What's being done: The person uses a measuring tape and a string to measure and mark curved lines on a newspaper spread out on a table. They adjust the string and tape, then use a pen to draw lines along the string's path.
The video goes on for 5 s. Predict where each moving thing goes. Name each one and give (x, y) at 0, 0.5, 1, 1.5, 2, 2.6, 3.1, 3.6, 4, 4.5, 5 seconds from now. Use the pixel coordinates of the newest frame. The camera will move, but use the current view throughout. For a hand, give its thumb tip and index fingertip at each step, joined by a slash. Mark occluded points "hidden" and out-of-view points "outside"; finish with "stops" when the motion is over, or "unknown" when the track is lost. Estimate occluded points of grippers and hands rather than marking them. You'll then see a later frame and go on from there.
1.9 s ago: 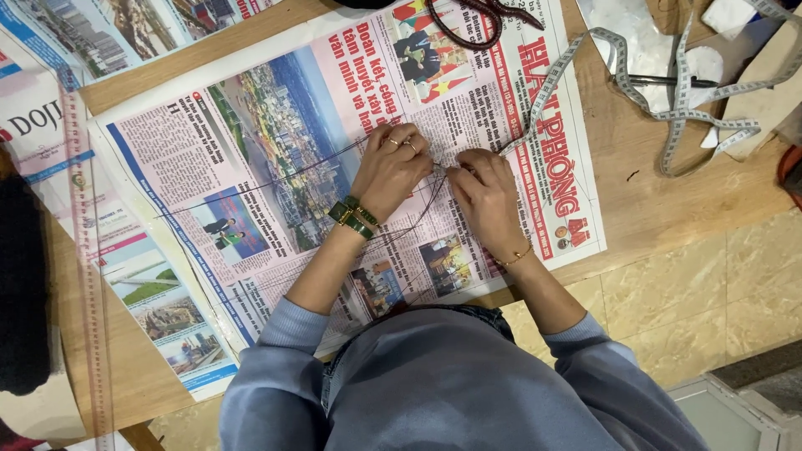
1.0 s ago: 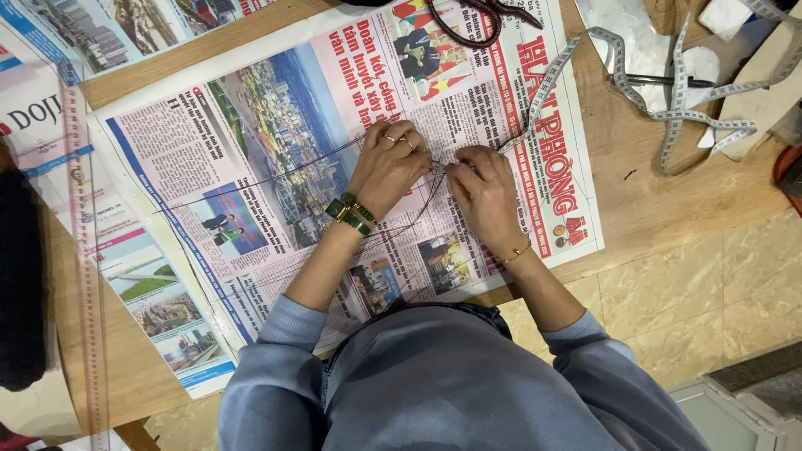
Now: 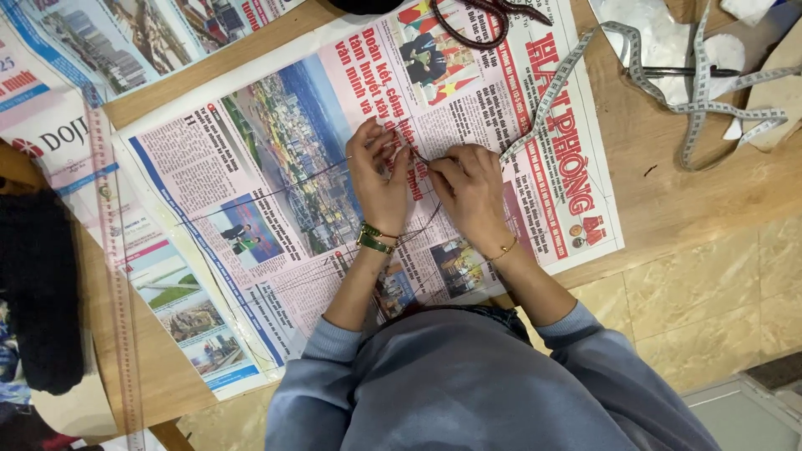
left hand: (403, 149)/(372, 121) (406, 143)/(375, 114) (409, 140)/(372, 110) (412, 140)/(375, 109) (412, 141)/(372, 109) (411, 140)/(373, 110) (451, 179)/(447, 171) (444, 179)/(443, 181) (444, 177)/(442, 179) (451, 176)/(449, 176) (453, 171)/(449, 177)
right hand: (431, 169)/(434, 169) (432, 166)/(434, 164) (434, 164)/(435, 162) (437, 162)/(438, 160) (461, 169)/(464, 164) (461, 169)/(460, 165) (469, 178)/(469, 176) (466, 179)/(469, 178) (466, 178)/(469, 176) (465, 176)/(467, 175) (487, 172)/(493, 170)

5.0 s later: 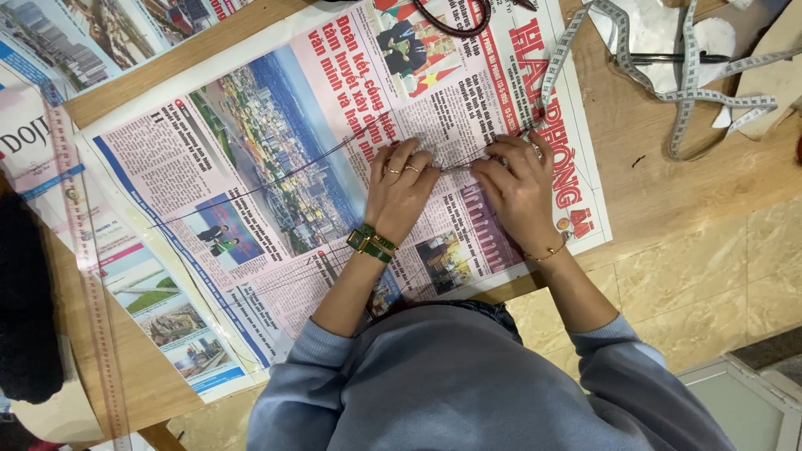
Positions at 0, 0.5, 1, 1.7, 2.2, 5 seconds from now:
white measuring tape: (622, 40) (622, 39) (622, 37) (625, 55) (636, 74) (698, 6)
left hand: (437, 168)/(433, 175) (437, 166)/(434, 175) (458, 167)/(456, 159) (455, 172)/(459, 163) (454, 171)/(459, 164) (254, 369)/(220, 376)
right hand: (471, 169)/(478, 167) (470, 167)/(478, 166) (470, 167)/(478, 165) (539, 131)/(548, 130) (559, 110)/(563, 105) unknown

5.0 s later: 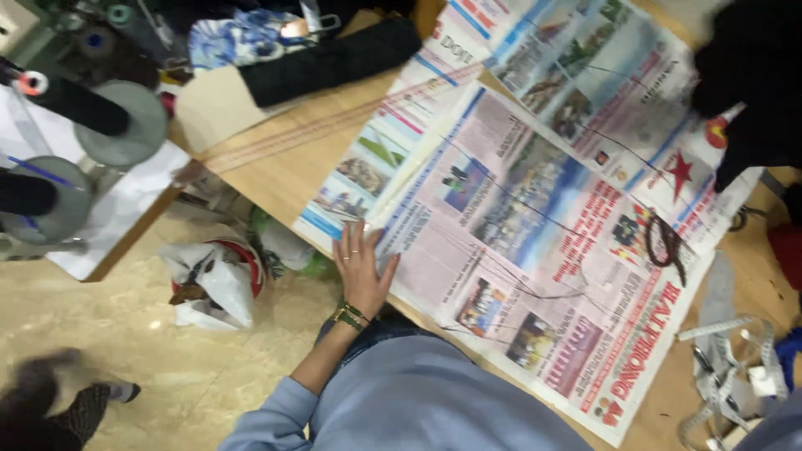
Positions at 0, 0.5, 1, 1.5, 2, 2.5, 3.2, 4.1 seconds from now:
newspaper sheet with red star logo: (608, 94) (608, 94) (608, 94) (608, 94) (608, 94) (622, 132) (592, 220) (432, 176)
scissors with dark red handles: (664, 244) (664, 244) (664, 244) (658, 242) (673, 243) (679, 245) (688, 248) (688, 248)
left hand: (396, 253)/(379, 230) (323, 248)/(310, 228) (331, 234)/(307, 208) (350, 234)/(330, 215) (391, 242)/(375, 207) (456, 309)/(452, 274) (479, 277)/(471, 249) (445, 251)/(451, 205)

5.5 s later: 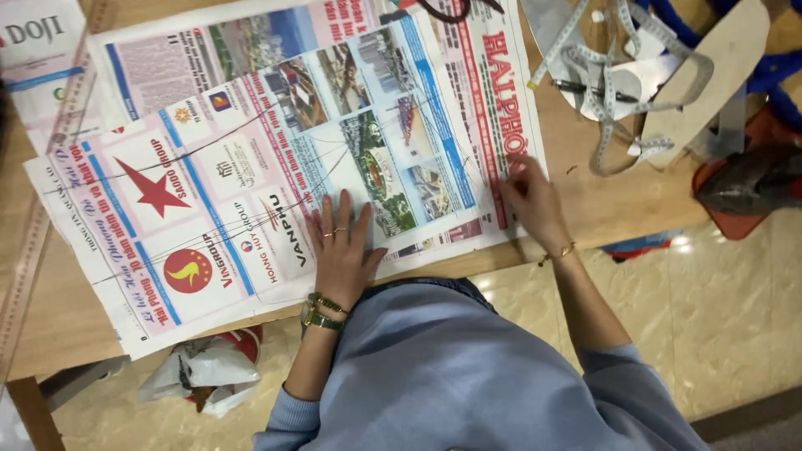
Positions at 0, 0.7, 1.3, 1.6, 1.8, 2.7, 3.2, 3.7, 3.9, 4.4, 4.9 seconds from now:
white measuring tape: (601, 78) (601, 78) (619, 56) (611, 51) (603, 44) (487, 122) (474, 121) (452, 107) stops
left hand: (385, 249)/(370, 205) (401, 262)/(404, 208) (420, 269)/(423, 240) (402, 222)/(403, 197) (392, 202)/(388, 175) (240, 81)/(216, 85) (300, 110)/(298, 108) (266, 117)/(269, 113) (264, 117)/(267, 113) (274, 120)/(279, 116) (275, 120)/(276, 112)
right hand: (498, 185)/(504, 158) (518, 150)/(517, 136) (575, 10)/(571, 9) (569, 1)/(573, 2) (523, 7)/(522, 18) (415, 131)/(409, 118) (330, 116)/(326, 107) (304, 140)/(305, 140) (302, 146)/(302, 146) (285, 133)/(276, 112) (287, 129)/(271, 97)

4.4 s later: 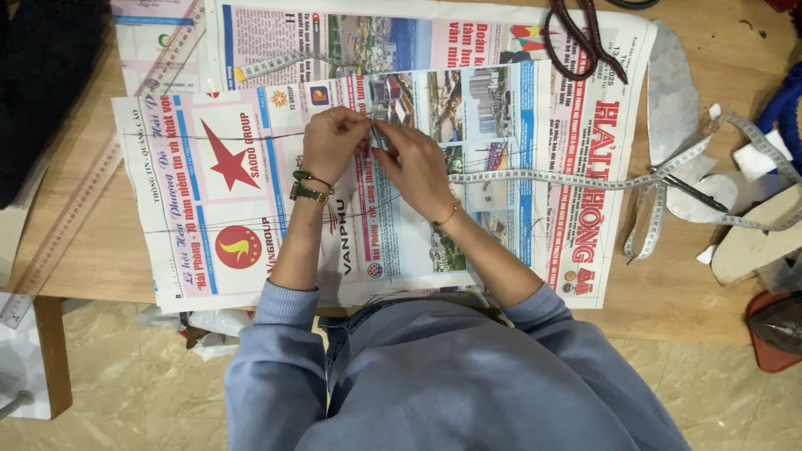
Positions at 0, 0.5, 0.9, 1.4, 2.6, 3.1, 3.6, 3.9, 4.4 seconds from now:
right hand: (377, 149)/(375, 126) (380, 146)/(375, 110) (376, 145)/(373, 106) (378, 148)/(372, 108) (380, 147)/(381, 110) (379, 163)/(381, 130) stops

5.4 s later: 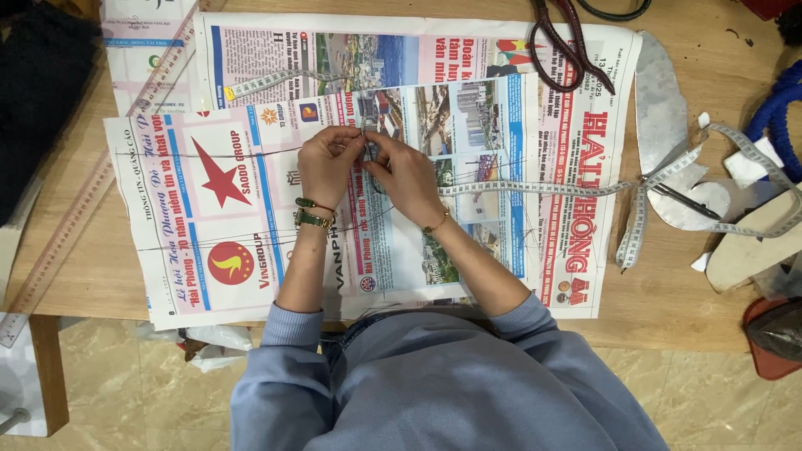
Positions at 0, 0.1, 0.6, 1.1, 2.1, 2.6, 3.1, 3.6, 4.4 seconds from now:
right hand: (368, 164)/(366, 135) (368, 164)/(366, 134) (371, 171)/(377, 136) (380, 197)/(385, 177) (384, 180)/(387, 173) (388, 174)/(388, 175) stops

